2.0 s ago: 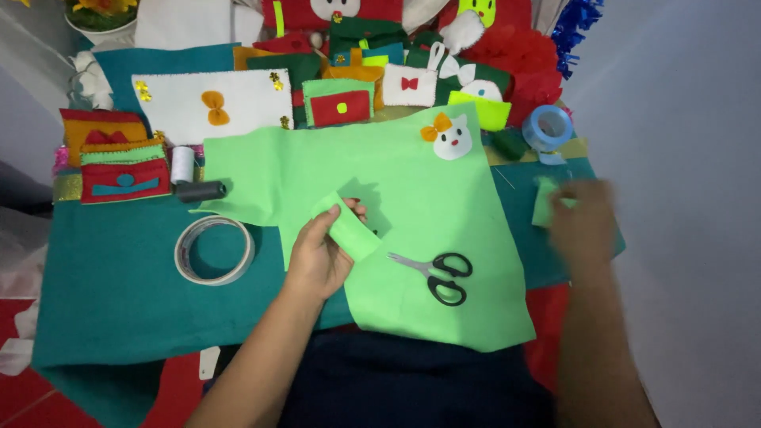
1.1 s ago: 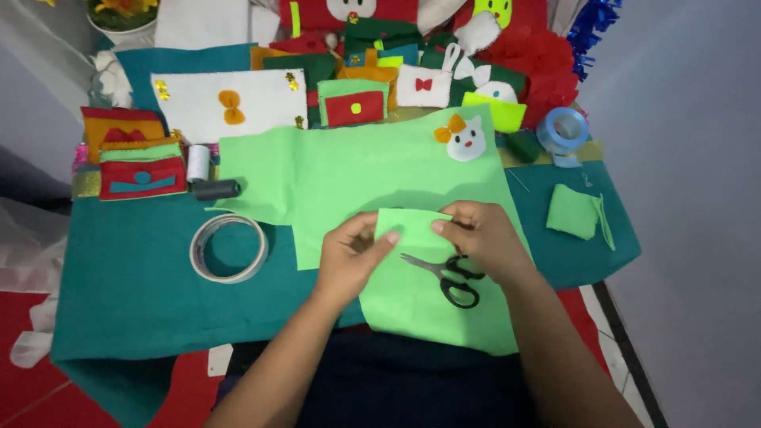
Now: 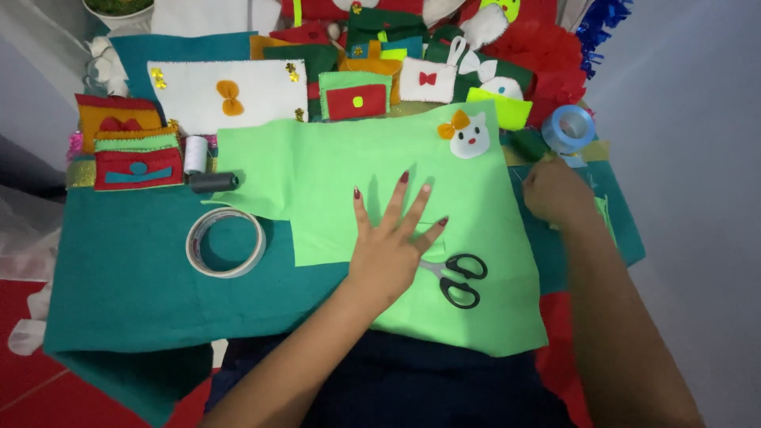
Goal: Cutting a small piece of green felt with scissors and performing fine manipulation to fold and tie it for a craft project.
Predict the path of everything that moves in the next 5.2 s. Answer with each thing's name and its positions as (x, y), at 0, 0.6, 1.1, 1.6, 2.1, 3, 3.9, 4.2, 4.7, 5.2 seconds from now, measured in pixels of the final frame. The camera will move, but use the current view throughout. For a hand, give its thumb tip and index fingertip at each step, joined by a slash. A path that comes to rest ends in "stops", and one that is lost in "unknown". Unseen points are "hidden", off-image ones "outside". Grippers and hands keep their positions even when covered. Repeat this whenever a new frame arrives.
small green felt rectangle: (426, 239) (418, 238) (410, 237) stops
green thread spool: (529, 144) (529, 144) (529, 144) (529, 144) (529, 144) (482, 178) (399, 266) (397, 263) (416, 227) (396, 237)
sewing needle: (517, 175) (524, 205) (459, 255) hidden hidden hidden (421, 293) (417, 287) hidden hidden
left hand: (414, 246)/(445, 223) (426, 251)/(469, 217) (439, 264)/(437, 264) (388, 300)/(377, 316) (401, 304)/(399, 306) (405, 301)/(412, 292) (416, 280)/(413, 284) (412, 272)/(398, 286) (391, 265)/(408, 257) (397, 271)/(424, 267)
right hand: (532, 182)/(529, 191) (537, 190)/(533, 184) (469, 256)/(470, 248) (568, 230)/(588, 208) (565, 213)/(586, 185) (480, 190)/(487, 166) (447, 253)/(446, 246) (426, 279)/(426, 252) (431, 230)/(428, 225) (427, 237)/(432, 276)

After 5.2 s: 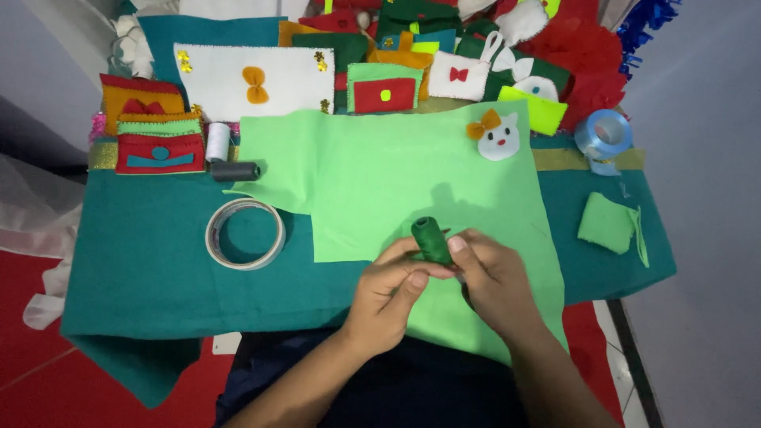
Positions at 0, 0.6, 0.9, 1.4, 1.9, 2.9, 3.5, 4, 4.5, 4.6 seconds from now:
green thread spool: (432, 241) (436, 249) (442, 250) (387, 167) stops
left hand: (423, 274)/(451, 272) (433, 282)/(456, 277) (437, 282)/(458, 274) (383, 213)/(401, 197) (455, 275)/(473, 278) (437, 254)/(454, 263) (432, 254)/(439, 265) (441, 259)/(451, 273) (443, 268)/(445, 298) (444, 270)/(448, 298)
right hand: (452, 239)/(455, 280) (447, 249)/(448, 250) (479, 242)/(474, 260) (546, 208)/(536, 207) (469, 245)/(472, 246) (452, 252)/(448, 254) (444, 255)/(436, 267) (442, 252)/(433, 266) (442, 264)/(438, 268) (439, 265)/(438, 267)

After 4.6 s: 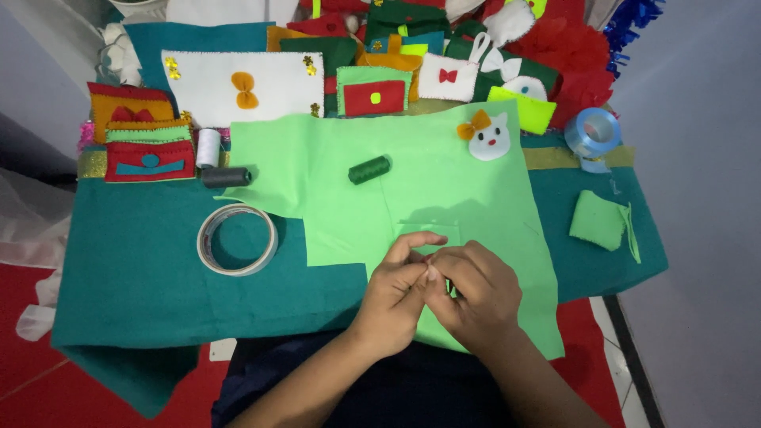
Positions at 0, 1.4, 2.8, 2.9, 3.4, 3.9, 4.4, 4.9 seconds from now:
left hand: (435, 271)/(440, 298) (433, 270)/(442, 292) (435, 270)/(452, 278) (439, 271)/(451, 280) (436, 271)/(449, 283) (433, 269)/(448, 283) (431, 269)/(449, 281) (433, 271)/(440, 290)

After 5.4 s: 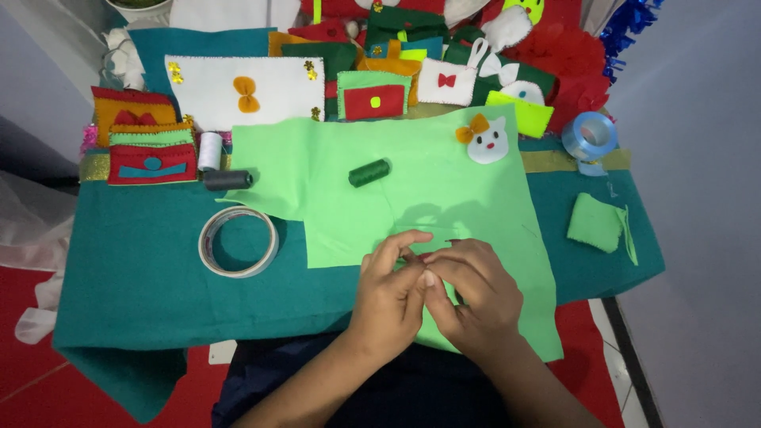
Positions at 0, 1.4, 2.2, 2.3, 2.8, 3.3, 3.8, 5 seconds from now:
sewing needle: hidden hidden (425, 257) (423, 257) (437, 260) (442, 252) (420, 249) (425, 251)
left hand: (427, 270)/(436, 278) (426, 268)/(418, 279) (419, 264)/(409, 292) (417, 263)/(408, 285) (425, 262)/(434, 277) (437, 267)/(434, 257) (425, 258)/(439, 263) (426, 260)/(438, 264)
right hand: (427, 270)/(422, 271) (461, 249)/(454, 248) (448, 255)/(447, 252) (451, 255)/(453, 252) (465, 247)/(484, 231) (454, 250)/(462, 237) (448, 248)/(448, 248) (429, 252)/(433, 251)

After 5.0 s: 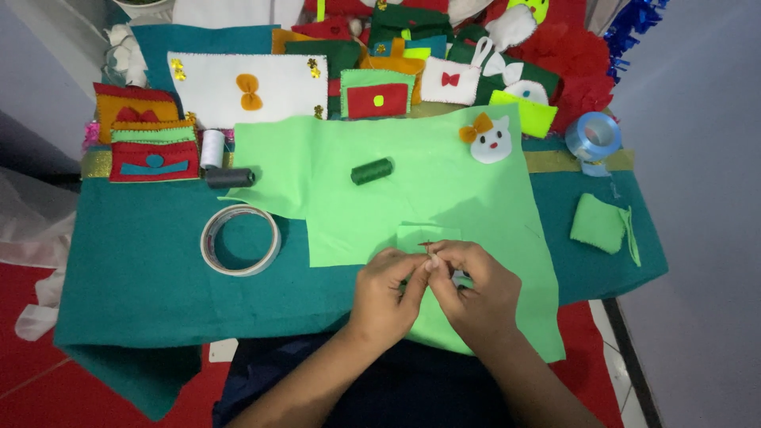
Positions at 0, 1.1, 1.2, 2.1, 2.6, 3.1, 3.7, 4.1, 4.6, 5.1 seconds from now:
left hand: (430, 259)/(441, 263) (428, 260)/(435, 264) (420, 263)/(427, 263) (407, 301)/(398, 314) (445, 298)/(438, 290) (400, 243)/(437, 230) (351, 237)/(375, 219) (374, 232)/(377, 225) (365, 237)/(372, 229) (376, 259)/(369, 249)
right hand: (432, 252)/(436, 251) (438, 253)/(439, 251) (433, 251)/(432, 249) (411, 183)/(410, 184) (383, 153)/(384, 151) (373, 157)/(377, 153) stops

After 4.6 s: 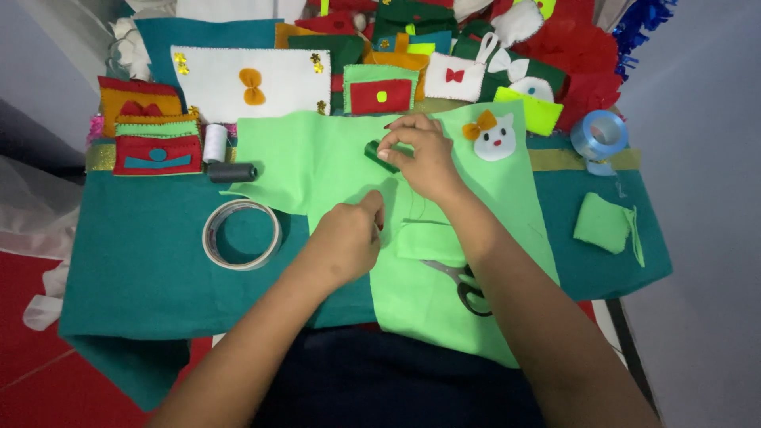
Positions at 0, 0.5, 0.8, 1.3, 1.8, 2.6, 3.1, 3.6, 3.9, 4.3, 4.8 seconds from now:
green thread spool: (383, 156) (383, 156) (383, 156) (383, 156) (393, 155) (408, 154) (405, 150) (431, 202) stops
black-handled scissors: (463, 278) (463, 278) (463, 278) (463, 278) (463, 278) (463, 278) (463, 278) (463, 278) (464, 278) (519, 279) (466, 199)
sewing needle: hidden hidden hidden (372, 324) (378, 345) (378, 340) (388, 358) (362, 365) (341, 408) outside outside
left hand: (369, 234)/(375, 227) (379, 257)/(372, 247) (372, 246)/(376, 238) (389, 309)/(372, 260) (390, 330)/(399, 273) (388, 368)/(403, 286) (398, 393)/(413, 302) (376, 398)/(386, 307) outside/(371, 339) outside/(367, 343) outside/(347, 346)
right hand: (382, 154)/(382, 150) (382, 154)/(381, 150) (378, 157)/(379, 152) (389, 151)/(390, 144) (388, 166)/(387, 163) (400, 158)/(398, 164) (401, 156)/(400, 164) (477, 252)/(479, 257) (476, 301)/(479, 277) (528, 301)/(531, 283) (471, 218)/(479, 196)

